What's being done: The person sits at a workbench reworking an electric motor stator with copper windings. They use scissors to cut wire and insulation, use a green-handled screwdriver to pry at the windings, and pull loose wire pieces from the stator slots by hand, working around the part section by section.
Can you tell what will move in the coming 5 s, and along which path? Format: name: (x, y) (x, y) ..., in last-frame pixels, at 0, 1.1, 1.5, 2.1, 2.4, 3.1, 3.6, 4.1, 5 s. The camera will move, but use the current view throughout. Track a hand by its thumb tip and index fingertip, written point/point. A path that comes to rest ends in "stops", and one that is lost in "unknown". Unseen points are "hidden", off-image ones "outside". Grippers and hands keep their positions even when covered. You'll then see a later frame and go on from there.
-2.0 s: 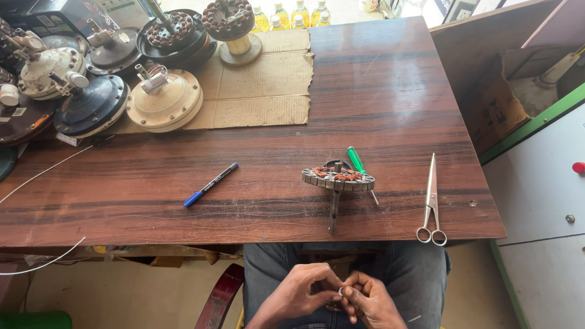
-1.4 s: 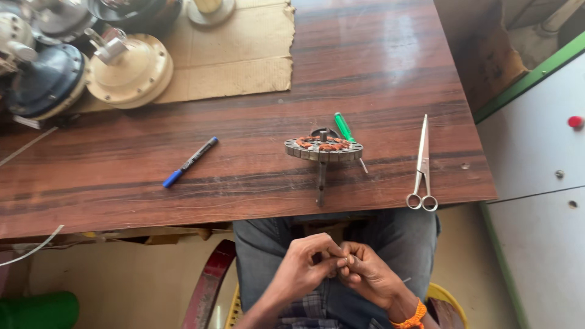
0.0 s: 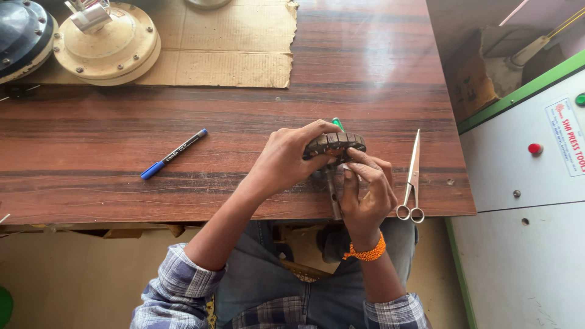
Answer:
motor stator with copper windings: (334, 146) (337, 145) (337, 146) (339, 145) (340, 145) (342, 145) (345, 146) (341, 149) (344, 154)
small white insulation piece: (346, 166) (348, 167) (349, 167) (361, 155) (356, 150) (351, 151) (347, 152) (350, 153) (349, 157)
left hand: (335, 157)/(338, 130) (333, 152)/(341, 129) (332, 152)/(342, 130) (341, 150)/(345, 133) (340, 151)/(342, 133) (344, 152)/(343, 133) (344, 156)/(345, 133) (338, 158)/(347, 136) (332, 164)/(347, 139)
right hand: (348, 166)/(352, 164) (348, 164)/(355, 164) (349, 160)/(356, 160) (363, 155)/(371, 155) (360, 152)/(365, 152) (360, 153)/(362, 146) (356, 157)/(357, 149) (356, 158)/(360, 153) (357, 161)/(358, 156)

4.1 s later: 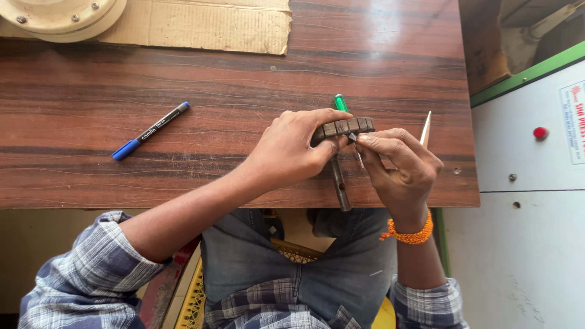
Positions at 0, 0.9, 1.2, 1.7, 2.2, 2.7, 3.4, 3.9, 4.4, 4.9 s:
motor stator with copper windings: (341, 130) (343, 135) (347, 135) (352, 126) (352, 133) (346, 143) (320, 171) stops
small white insulation piece: (353, 137) (351, 142) (353, 141) (356, 133) (360, 141) (353, 151) hidden hidden hidden hidden
left hand: (339, 142)/(350, 117) (331, 148)/(350, 120) (332, 147)/(351, 121) (342, 142)/(351, 118) (337, 143)/(353, 129) (331, 151)/(361, 129) (314, 206)/(326, 166) (309, 203)/(316, 174) (311, 200)/(318, 174) (316, 193)/(332, 181)
right hand: (359, 142)/(364, 137) (360, 147)/(361, 142) (360, 146)/(364, 143) (364, 140)/(359, 134) (367, 147)/(369, 142) (353, 155)/(368, 152) (325, 193)/(338, 161) (320, 189)/(333, 174) (321, 189)/(336, 167) (332, 186)/(342, 166)

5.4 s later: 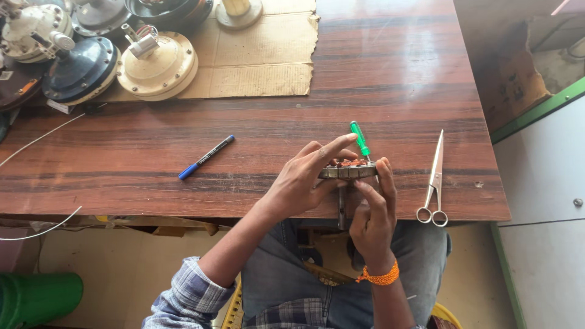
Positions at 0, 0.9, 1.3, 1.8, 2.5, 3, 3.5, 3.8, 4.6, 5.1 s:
motor stator with copper windings: (346, 170) (350, 187) (345, 186) (348, 185) (350, 193) (353, 197) (354, 195) (354, 195) (354, 195) (349, 177)
green-handled screwdriver: (364, 148) (364, 148) (364, 148) (364, 148) (378, 153) (460, 220) (409, 236) (397, 235) (423, 215) (453, 210)
left hand: (344, 184)/(350, 132) (339, 202)/(355, 159) (349, 210)/(356, 197) (349, 217)/(353, 188) (339, 219)/(350, 171) (329, 213)/(356, 188) (333, 217)/(360, 196) (343, 215)/(363, 198) (344, 217)/(359, 195) (341, 193)/(355, 169)
right hand: (369, 200)/(362, 182) (390, 209)/(394, 189) (367, 191)/(360, 174) (393, 186)/(385, 169) (380, 157)/(381, 137) (451, 228)/(458, 213) (392, 235)/(399, 223) (379, 233)/(383, 218) (414, 218)/(418, 207) (454, 214)/(449, 201)

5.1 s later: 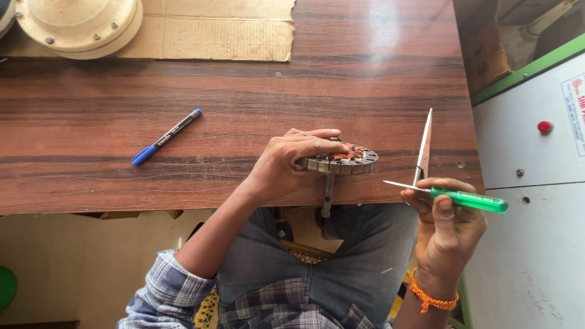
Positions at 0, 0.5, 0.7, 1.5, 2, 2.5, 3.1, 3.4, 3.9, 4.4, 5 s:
motor stator with copper windings: (336, 158) (334, 128) (339, 128) (336, 128) (335, 128) (338, 124) (338, 124) (340, 124) (339, 122) (340, 121) (332, 125)
green-handled screwdriver: (446, 195) (431, 192) (413, 170) (394, 162) (394, 173) (390, 164) (365, 177) (379, 173) (415, 154) (389, 156) (465, 143)
steel scissors: (423, 162) (423, 162) (423, 162) (423, 162) (423, 162) (423, 162) (423, 162) (423, 162) (423, 162) (425, 139) (416, 124)
left hand: (327, 174)/(344, 150) (327, 152)/(343, 112) (342, 165)/(355, 124) (344, 142)/(353, 119) (326, 149)/(329, 122) (326, 140)/(331, 124) (327, 141)/(332, 123) (331, 139)/(334, 122) (334, 150)/(338, 113) (342, 149)/(332, 112) (322, 153)/(333, 109)
right hand: (446, 198)/(437, 183) (430, 191)/(423, 176) (404, 165)/(403, 154) (375, 158)/(382, 147) (384, 166)/(389, 157) (372, 152)/(380, 143) (352, 164)/(366, 153) (365, 161)/(376, 150) (401, 150)/(403, 152) (385, 153)/(396, 142) (451, 147)/(469, 143)

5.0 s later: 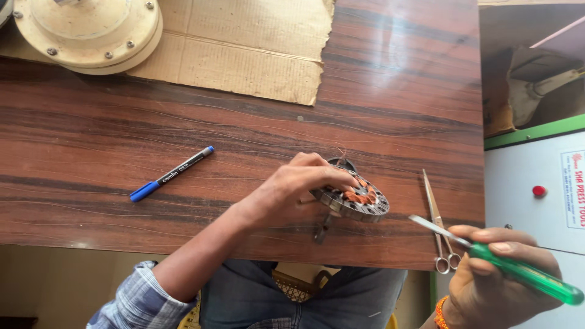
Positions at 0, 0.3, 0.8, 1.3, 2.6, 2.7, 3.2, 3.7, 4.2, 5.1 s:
green-handled screwdriver: (492, 258) (428, 243) (396, 237) (392, 234) (402, 231) (401, 232) (398, 238) (451, 208) (424, 248) (450, 242)
left hand: (334, 216)/(355, 181) (340, 221)/(347, 183) (341, 219)/(352, 190) (343, 217)/(353, 193) (332, 214)/(346, 192) (332, 213)/(345, 192) (327, 214)/(340, 192) (322, 215)/(335, 194) (327, 216)/(334, 195) (334, 232)/(344, 191)
right hand: (476, 256)/(490, 247) (408, 242)/(426, 227) (370, 230)/(384, 214) (367, 223)/(379, 209) (394, 234)/(406, 219) (391, 235)/(405, 221) (381, 236)/(388, 225) (436, 214)/(437, 193) (400, 246)/(410, 226) (423, 235)/(428, 217)

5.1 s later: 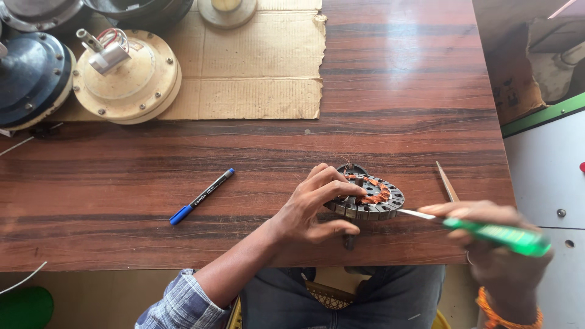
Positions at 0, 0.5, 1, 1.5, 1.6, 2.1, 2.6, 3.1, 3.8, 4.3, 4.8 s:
green-handled screwdriver: (473, 228) (504, 241) (425, 216) (416, 215) (415, 215) (430, 204) (474, 237) (420, 207) (422, 202) stops
left hand: (357, 232)/(360, 191) (351, 225)/(348, 186) (343, 214)/(343, 198) (344, 218)/(342, 200) (342, 216)/(341, 200) (344, 218)/(341, 198) (345, 226)/(345, 197) (342, 209)/(349, 189) (353, 206)/(354, 193) (355, 210)/(361, 174) (305, 189)/(310, 179)
right hand: (445, 225)/(448, 206) (524, 253)/(491, 233) (428, 226)/(417, 203) (407, 225)/(403, 204) (406, 224)/(403, 202) (423, 198)/(416, 186) (474, 229)/(451, 235) (431, 204)/(433, 204) (432, 236)/(426, 229) (498, 273)/(484, 264) (446, 267)/(437, 263)

